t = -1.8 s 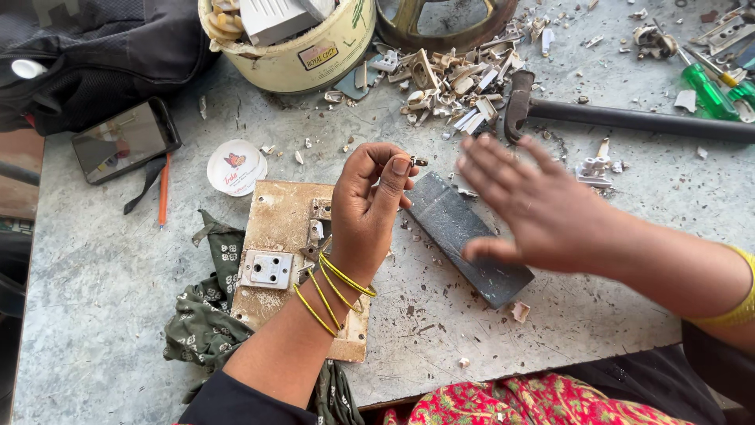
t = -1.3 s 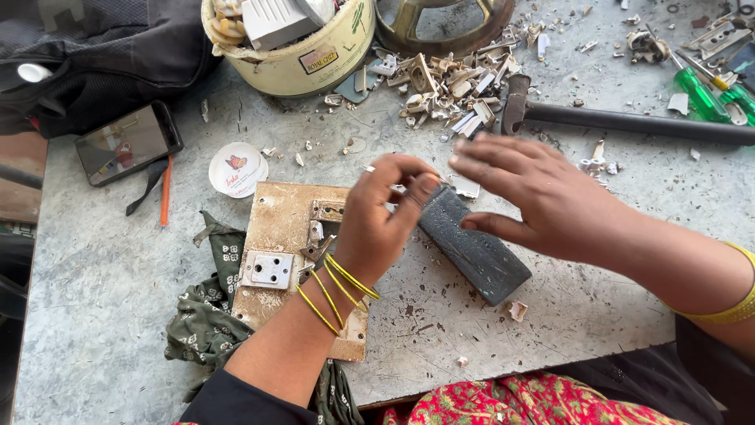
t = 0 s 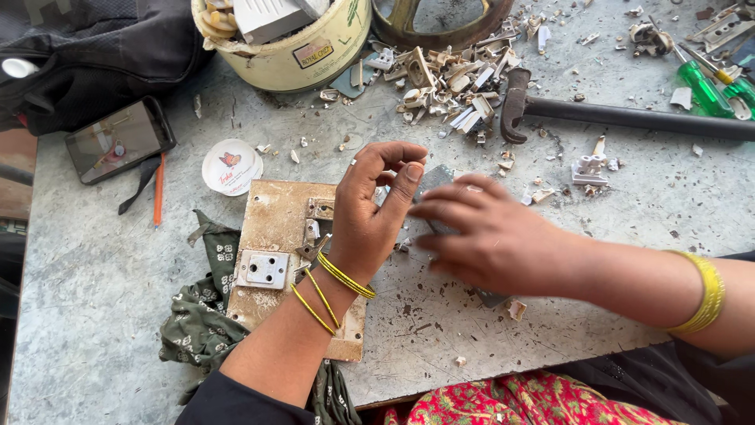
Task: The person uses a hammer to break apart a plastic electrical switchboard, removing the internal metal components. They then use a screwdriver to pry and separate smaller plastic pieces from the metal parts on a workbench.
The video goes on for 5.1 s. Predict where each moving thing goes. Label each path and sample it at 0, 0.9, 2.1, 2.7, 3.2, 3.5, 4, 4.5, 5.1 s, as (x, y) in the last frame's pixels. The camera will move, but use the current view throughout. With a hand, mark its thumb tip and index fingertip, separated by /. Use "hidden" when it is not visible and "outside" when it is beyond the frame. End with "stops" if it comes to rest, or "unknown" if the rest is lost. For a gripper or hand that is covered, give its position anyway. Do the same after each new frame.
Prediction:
small metal terminal piece: hidden (449, 204) (458, 207) (459, 212) (459, 212) (459, 212) (458, 211) (475, 207) hidden
green screwdriver with yellow collar: (728, 80) (728, 80) outside outside (501, 206) (444, 238) (445, 203) (473, 203) (506, 192)
left hand: (418, 168)/(419, 155) (434, 182)/(435, 169) (443, 205)/(447, 187) (444, 199)/(447, 180) (475, 245)/(496, 210) (452, 236)/(448, 207) (446, 211)/(436, 186) (463, 217)/(455, 188) (477, 207)/(474, 173)
right hand: (435, 276)/(406, 246) (475, 214)/(461, 204) (720, 64)/(745, 50) (742, 75)/outside (519, 155)/(497, 147) (475, 200)/(463, 191) (466, 219)/(463, 205) (466, 219)/(465, 201) (466, 217)/(456, 193)

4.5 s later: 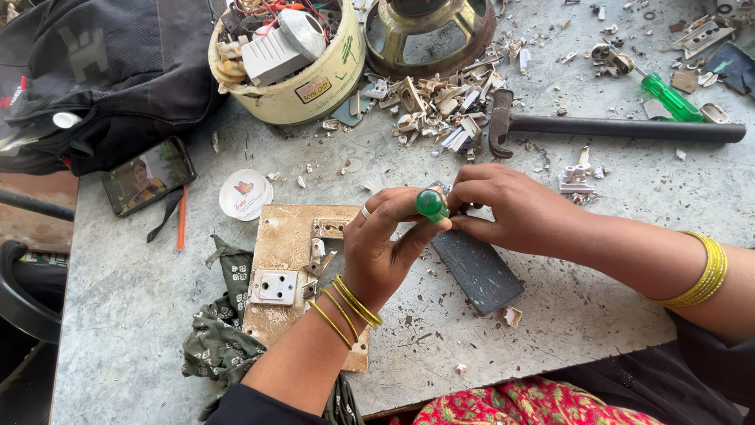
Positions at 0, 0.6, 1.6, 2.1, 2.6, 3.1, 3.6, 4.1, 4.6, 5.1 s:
green screwdriver with yellow collar: (435, 209) (462, 198) (446, 195) (401, 197) (397, 190) (415, 194) (418, 196) (409, 201) (416, 205) (422, 204)
left hand: (444, 224)/(433, 199) (457, 215)/(451, 185) (451, 213)/(435, 191) (419, 206)/(401, 183) (416, 205)/(402, 175) (444, 214)/(432, 181) (447, 216)/(433, 178) (441, 217)/(431, 186) (447, 221)/(432, 191) (450, 221)/(437, 193)
right hand: (455, 227)/(453, 211) (453, 226)/(443, 204) (459, 233)/(443, 221) (454, 243)/(440, 223) (465, 223)/(453, 206) (466, 225)/(459, 205) (474, 219)/(459, 200) (467, 226)/(460, 208) stops

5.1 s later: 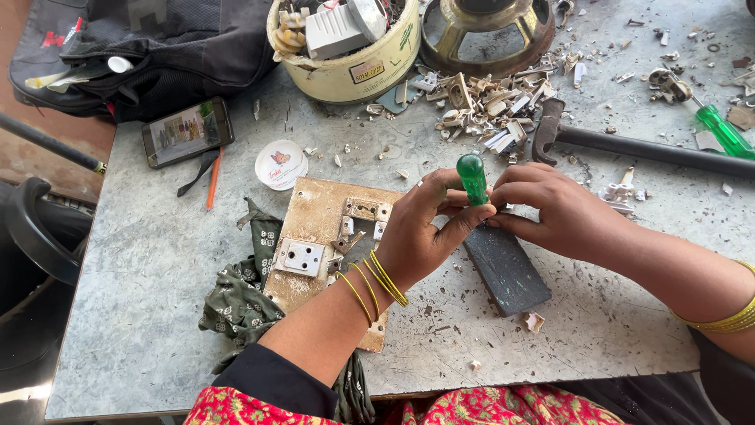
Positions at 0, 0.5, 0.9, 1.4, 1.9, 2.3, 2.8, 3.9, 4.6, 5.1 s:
green screwdriver with yellow collar: (475, 189) (472, 179) (468, 170) (474, 173) (476, 177) (470, 175) (482, 178) (469, 156) (470, 181) (477, 176)
claw hammer with black handle: (645, 150) (659, 150) (667, 116) outside (577, 90) (670, 45) (624, 37) (639, 157) stops
left hand: (487, 215)/(478, 186) (483, 208)/(472, 183) (478, 207)/(464, 180) (482, 209)/(469, 180) (483, 211)/(470, 180) (479, 206)/(466, 180) (484, 214)/(475, 179) (466, 179)/(460, 155) (467, 198)/(469, 177) (478, 220)/(475, 206)
right hand: (496, 226)/(491, 207) (580, 155)/(583, 124) (602, 126)/(611, 114) (598, 129)/(594, 66) (502, 166)/(480, 102) (596, 75)/outside (527, 122)/(536, 63) (518, 224)/(508, 196) (503, 236)/(489, 217) (504, 232)/(495, 217)

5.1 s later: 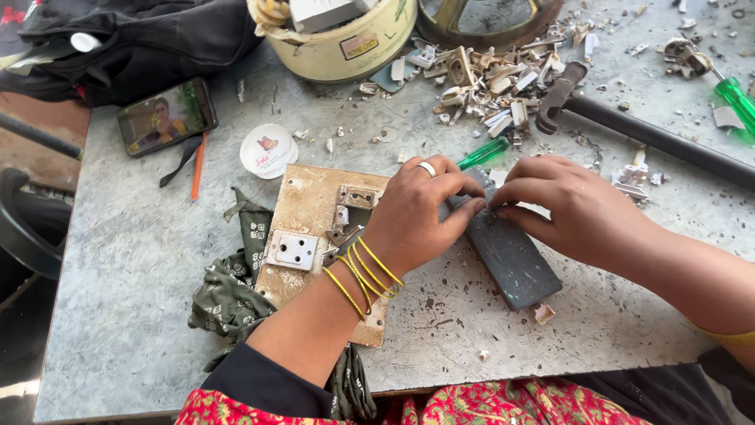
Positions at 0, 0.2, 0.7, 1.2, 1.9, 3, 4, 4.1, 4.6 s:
small metal terminal piece: (488, 210) (486, 203) (494, 197) (495, 196) (499, 206) (476, 203) stops
claw hammer with black handle: (655, 138) (655, 138) (655, 138) (655, 138) (655, 138) (671, 145) (632, 221) (631, 216) (629, 228)
left hand: (479, 209)/(475, 194) (483, 216)/(478, 197) (493, 212)/(491, 188) (483, 203)/(489, 187) (485, 213)/(492, 200) (468, 207)/(471, 197) (464, 209)/(463, 197) stops
right hand: (505, 220)/(496, 204) (504, 214)/(501, 198) (508, 206)/(502, 189) (508, 209)/(510, 191) (515, 203)/(502, 198) (597, 126)/(609, 106) (539, 222)/(522, 201) (541, 216)/(526, 190) (544, 233)/(534, 208)

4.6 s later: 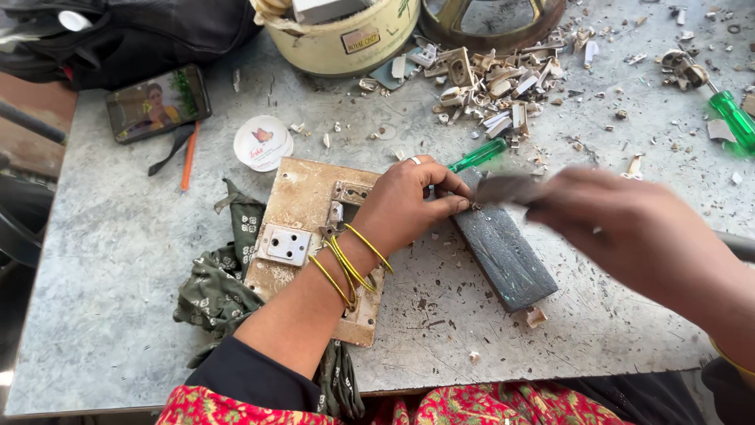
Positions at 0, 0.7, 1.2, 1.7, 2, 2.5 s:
small metal terminal piece: (475, 204) (474, 207) (495, 197) (501, 208) stops
claw hammer with black handle: (637, 221) (667, 151) stops
left hand: (462, 207)/(462, 198) (462, 209)/(467, 197) (485, 206)/(486, 193) (492, 214)/(497, 203) (494, 213)/(498, 202) (491, 208)/(497, 196)
right hand: (545, 228)/(535, 203) (587, 149)/(592, 122) (542, 161)/(536, 138) (507, 221)/(508, 200) (508, 210)/(514, 198) (519, 219)/(512, 195)

